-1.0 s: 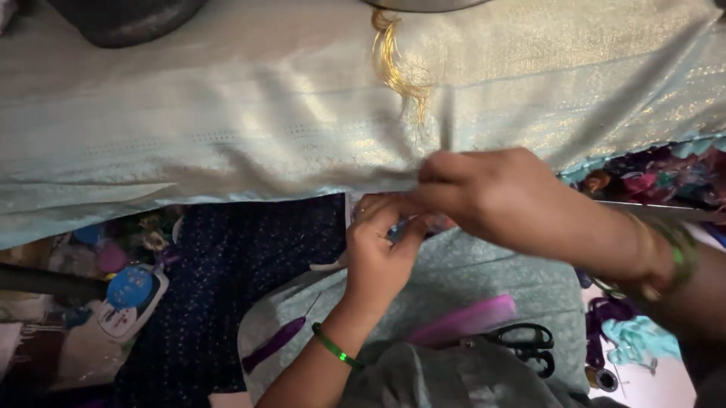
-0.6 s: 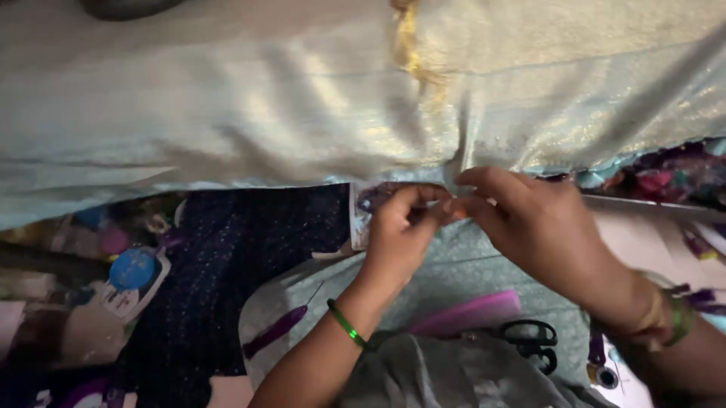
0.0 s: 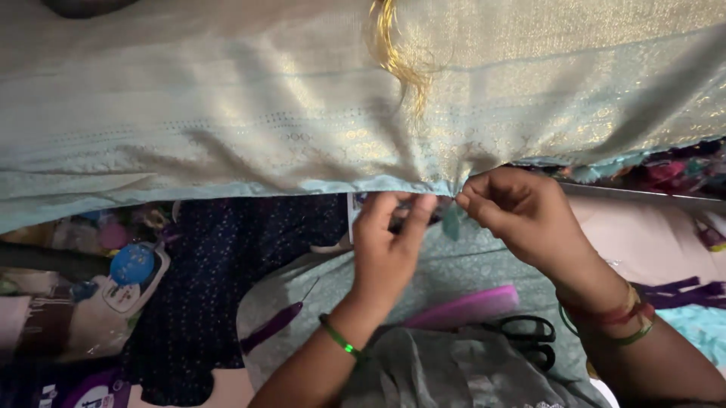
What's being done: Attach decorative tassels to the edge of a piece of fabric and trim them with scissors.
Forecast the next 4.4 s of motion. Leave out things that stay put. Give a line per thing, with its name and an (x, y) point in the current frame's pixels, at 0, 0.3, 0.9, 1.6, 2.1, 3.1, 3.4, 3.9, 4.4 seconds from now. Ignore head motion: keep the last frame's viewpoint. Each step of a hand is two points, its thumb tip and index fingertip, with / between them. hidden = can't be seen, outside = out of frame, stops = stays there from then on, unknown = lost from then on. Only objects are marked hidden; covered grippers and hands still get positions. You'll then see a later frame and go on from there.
light blue thread tassel: (451, 220) (449, 203) hidden hidden hidden (452, 232) (441, 213) (442, 224) (442, 236)
left hand: (440, 205)/(428, 201) (447, 216)/(436, 207) (462, 219)/(453, 215) (448, 219)/(446, 216) (451, 225)/(448, 223) (432, 219)/(441, 206) (432, 200)/(428, 206) (461, 213)/(464, 202) (443, 213)/(445, 209)
right hand: (469, 205)/(464, 203) (466, 203)/(465, 200) (469, 204)/(478, 196) (472, 221)/(452, 202) (470, 220)/(468, 209) (480, 210)/(474, 196) (495, 227)/(460, 208) (498, 218)/(487, 205) (465, 212)/(452, 198)

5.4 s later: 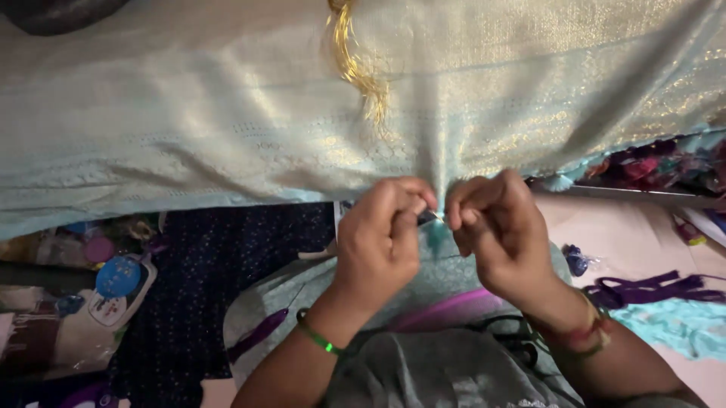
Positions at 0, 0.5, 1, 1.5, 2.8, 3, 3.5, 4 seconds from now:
black-handled scissors: (510, 334) (510, 343) (510, 347) (562, 351) (589, 211) (573, 197) (569, 199) (506, 326)
light blue thread tassel: (438, 231) (432, 209) (429, 204) (434, 188) (428, 194) (427, 178) (431, 179) (435, 179)
left hand: (413, 204)/(413, 208) (431, 231)/(431, 228) (418, 216)/(413, 216) (421, 204)/(416, 201) (428, 186)/(439, 181) (424, 191)/(435, 185) (430, 191)/(434, 186) (428, 239)/(442, 242)
right hand: (467, 212)/(479, 211) (447, 242)/(447, 239) (527, 379)/(501, 354) (584, 377)/(568, 354) (665, 279)/(669, 227) (596, 267)/(610, 204) (589, 264)/(607, 230) (537, 334)/(514, 312)

